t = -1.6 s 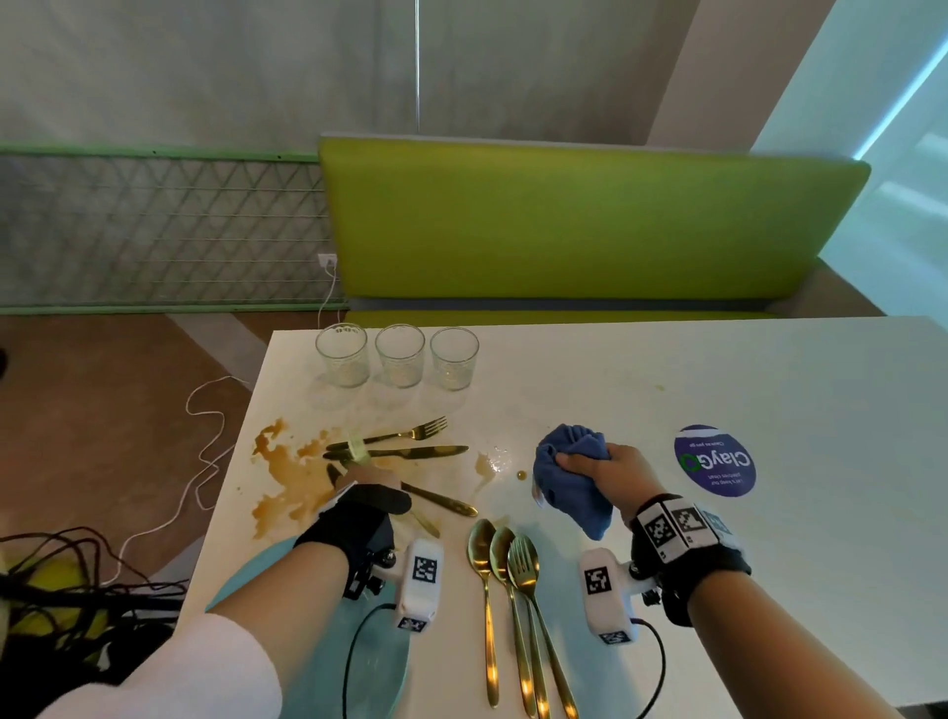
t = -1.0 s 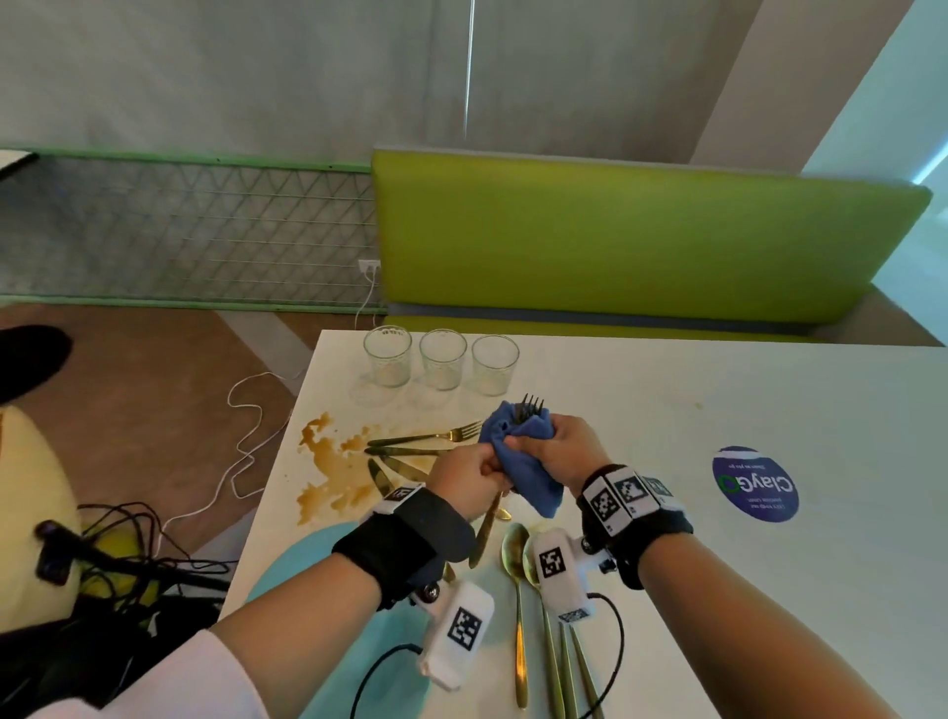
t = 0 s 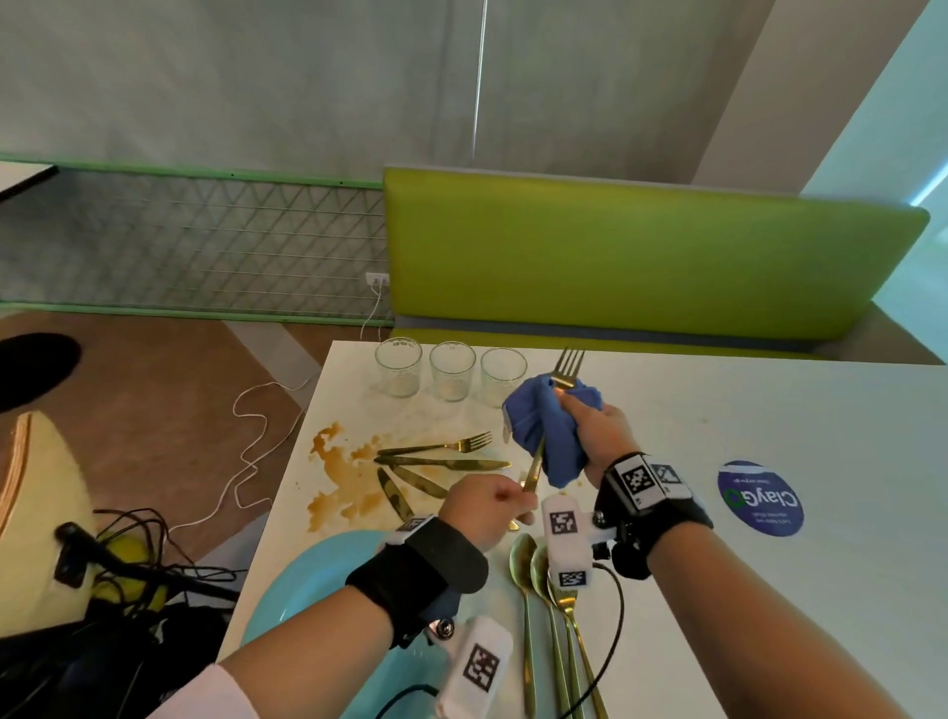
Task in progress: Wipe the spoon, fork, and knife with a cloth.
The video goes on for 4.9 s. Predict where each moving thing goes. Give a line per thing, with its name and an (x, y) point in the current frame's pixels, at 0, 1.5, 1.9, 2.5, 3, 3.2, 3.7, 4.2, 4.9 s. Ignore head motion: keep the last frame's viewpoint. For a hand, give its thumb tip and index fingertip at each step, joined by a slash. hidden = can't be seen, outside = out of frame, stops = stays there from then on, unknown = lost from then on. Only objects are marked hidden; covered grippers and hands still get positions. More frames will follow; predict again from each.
blue cloth: (548, 422) (643, 557) (629, 541) (627, 516) (628, 477) (601, 440) (638, 416) (596, 458) (589, 565)
gold fork: (544, 437) hidden (568, 625) stops
gold fork: (437, 446) (437, 446) (437, 446) (447, 444) (491, 400) (550, 420) (558, 468) (596, 459) (595, 499)
right hand: (554, 395)/(554, 405) (619, 536)/(641, 545) (597, 529)/(623, 536) (612, 495)/(627, 512) (627, 449)/(631, 467) (621, 412)/(604, 421) (638, 398)/(640, 416) (602, 428)/(599, 443) (576, 535)/(587, 550)

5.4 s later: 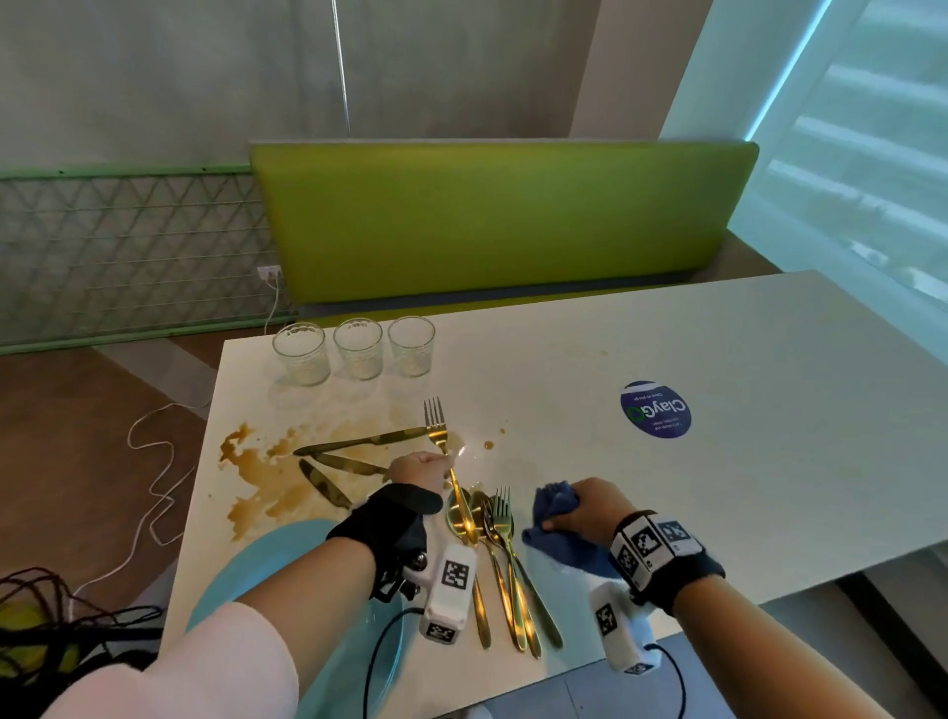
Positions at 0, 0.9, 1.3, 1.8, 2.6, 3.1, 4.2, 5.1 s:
blue cloth: (560, 534) (554, 479) (554, 465) (558, 467) (501, 410) (442, 362) (490, 386) (520, 463)
gold fork: (449, 467) (489, 568) (489, 568) (489, 568) (489, 568) hidden hidden hidden
gold knife: (364, 468) (364, 468) (370, 456) (361, 454) (390, 416) (434, 397) (499, 358) (511, 405)
left hand: (453, 456)/(452, 463) (407, 455)/(404, 460) (431, 482)/(418, 492) (402, 484)/(406, 472) (399, 434)/(399, 444) (429, 419)/(428, 417) (471, 411)/(478, 424) (491, 409)/(485, 412)
right hand: (540, 526)/(556, 527) (540, 462)/(558, 474) (539, 449)/(560, 456) (540, 453)/(561, 458) (506, 387)/(497, 395) (432, 330)/(448, 348) (489, 367)/(496, 370) (509, 450)/(522, 452)

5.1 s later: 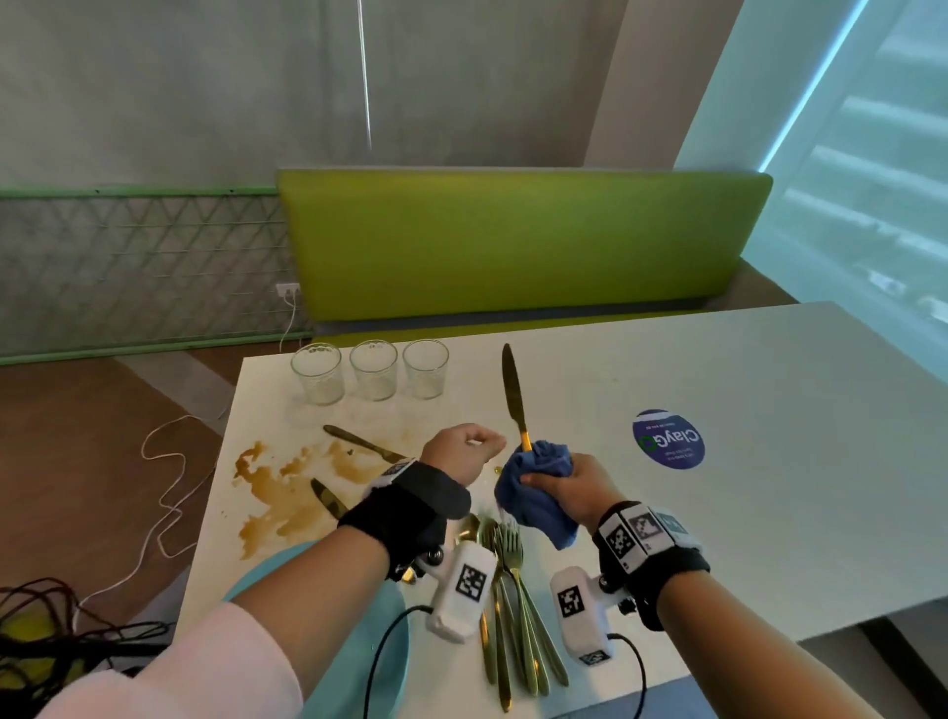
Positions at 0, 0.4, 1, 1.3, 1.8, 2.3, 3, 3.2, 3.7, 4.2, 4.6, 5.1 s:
blue cloth: (532, 492) (569, 554) (627, 540) (620, 533) (579, 491) (589, 485) (549, 464) (523, 432) (518, 412) (517, 425) (557, 398) (552, 419)
gold knife: (524, 433) (527, 464) (552, 568) (549, 558) (551, 582) stops
gold knife: (375, 448) (375, 448) (375, 448) (375, 448) (375, 448) (385, 456) (408, 431) (444, 411) (497, 433) (504, 418) (560, 394) (562, 405)
left hand: (504, 436)/(498, 439) (532, 466)/(520, 469) (563, 589)/(543, 602) (535, 572)/(505, 567) (388, 462)/(377, 451) (369, 443)/(370, 445) (402, 437)/(399, 434) (446, 419)/(442, 422) (491, 442)/(494, 447) (492, 426)/(495, 427) (526, 467)/(527, 466) (526, 465)/(525, 462)
right hand: (521, 478)/(534, 481) (545, 542)/(556, 540) (608, 527)/(617, 532) (596, 517)/(617, 525) (565, 477)/(577, 474) (573, 470)/(591, 475) (539, 442)/(549, 456) (537, 400)/(525, 414) (507, 392)/(517, 399) (516, 394)/(508, 408) (552, 373)/(560, 377) (546, 392)/(552, 407)

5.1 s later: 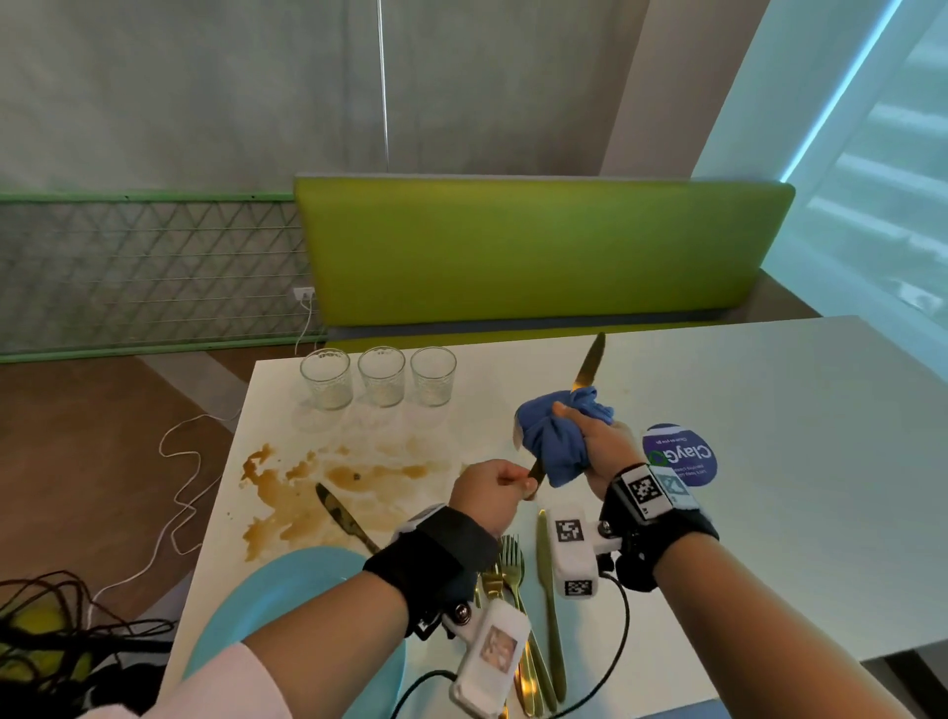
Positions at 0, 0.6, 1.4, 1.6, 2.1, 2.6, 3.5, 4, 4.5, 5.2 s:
blue cloth: (555, 431) (553, 507) (623, 524) (613, 526) (574, 484) (568, 479) (506, 445) (547, 394) (520, 424) (516, 470)
gold knife: (563, 418) (551, 441) (558, 548) (554, 571) (548, 595) stops
gold knife: (351, 523) (351, 523) (351, 523) (351, 523) (339, 506) (382, 490) (476, 436) (514, 451) (508, 436) (513, 423)
left hand: (527, 478)/(527, 474) (551, 442)/(544, 444) (560, 580)/(539, 576) (539, 577)/(530, 579) (434, 568)/(400, 562) (429, 526)/(418, 521) (472, 449)/(470, 452) (506, 464)/(500, 461) (497, 437)/(501, 440) (494, 487)/(498, 499)
right hand: (550, 404)/(557, 419) (535, 491)/(546, 496) (608, 507)/(624, 511) (598, 505)/(614, 512) (553, 467)/(573, 479) (549, 465)/(566, 474) (503, 428)/(498, 431) (551, 367)/(555, 373) (519, 401)/(521, 407) (509, 457)/(516, 459)

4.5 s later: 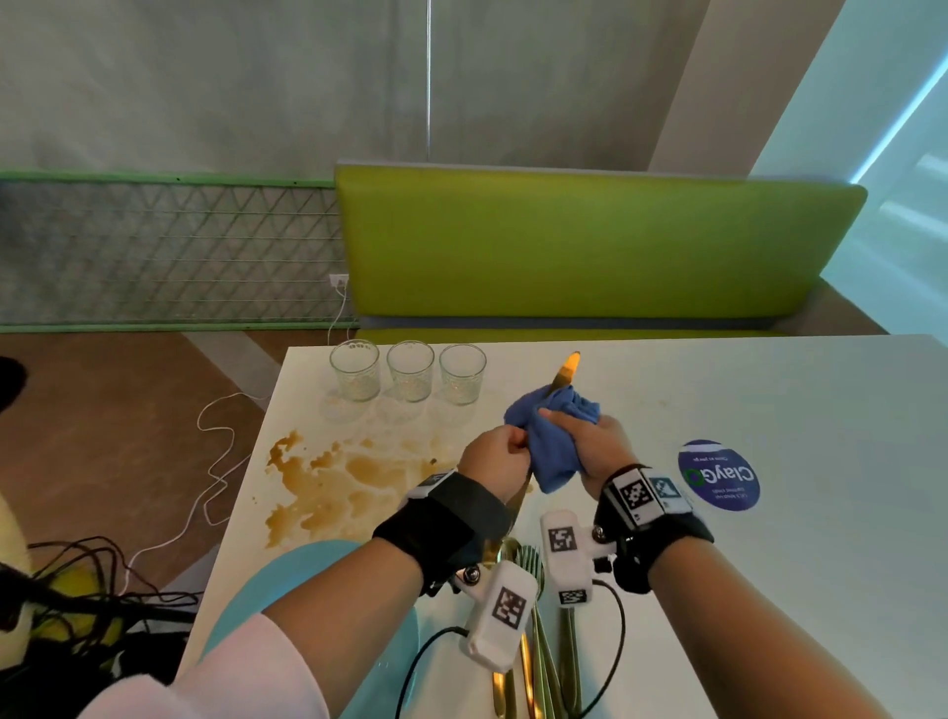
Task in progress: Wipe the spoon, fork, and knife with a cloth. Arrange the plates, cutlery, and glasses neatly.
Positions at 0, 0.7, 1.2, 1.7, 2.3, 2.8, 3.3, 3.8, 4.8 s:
blue cloth: (550, 434) (544, 482) (573, 550) (678, 591) (640, 529) (537, 519) (458, 499) (382, 444) (317, 403)
gold knife: (536, 445) (541, 432) (557, 469) (569, 585) hidden hidden hidden hidden hidden
left hand: (525, 446)/(529, 448) (519, 498)/(521, 510) (567, 478)/(557, 480) (573, 593)/(553, 595) (596, 500)/(604, 552) (525, 471)/(532, 467) (419, 523)/(379, 413) (341, 436)/(343, 432) (281, 400)/(275, 382)
right hand: (550, 410)/(553, 417) (536, 467)/(544, 471) (561, 539)/(570, 549) (666, 577)/(680, 580) (633, 533)/(637, 515) (556, 498)/(542, 487) (460, 536)/(472, 458) (374, 424)/(380, 422) (353, 414)/(355, 405)

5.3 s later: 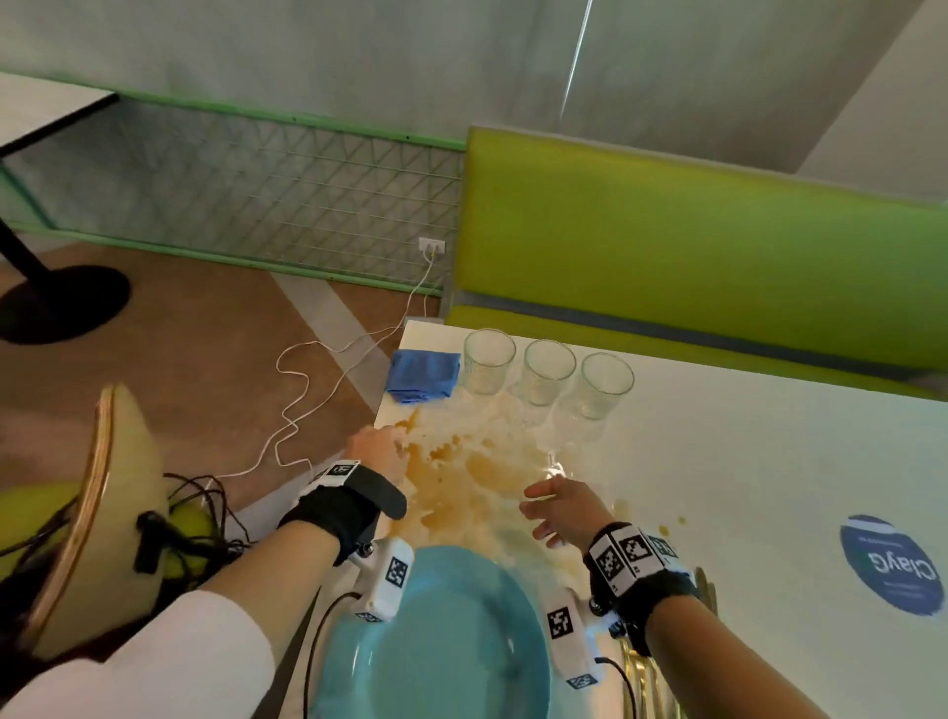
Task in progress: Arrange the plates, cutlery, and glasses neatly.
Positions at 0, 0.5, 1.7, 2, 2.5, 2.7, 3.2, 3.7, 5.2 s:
light blue plate: (436, 649) (436, 649) outside outside outside outside outside outside outside
light blue plate: hidden hidden (804, 521) (839, 501) (860, 521) (861, 529) (869, 542) (914, 641) outside
light blue plate: hidden hidden hidden hidden hidden hidden hidden (830, 520) (753, 564)
left hand: (397, 451)/(394, 443) (349, 624)/(335, 619) (751, 458)/(727, 487) (772, 437)/(744, 471) (795, 450)/(763, 484) (798, 453)/(766, 487) (807, 461)/(769, 492) (832, 526)/(799, 542) (670, 477)/(659, 508)
right hand: (520, 508)/(526, 498) (532, 679)/(532, 665) outside outside outside outside outside outside outside

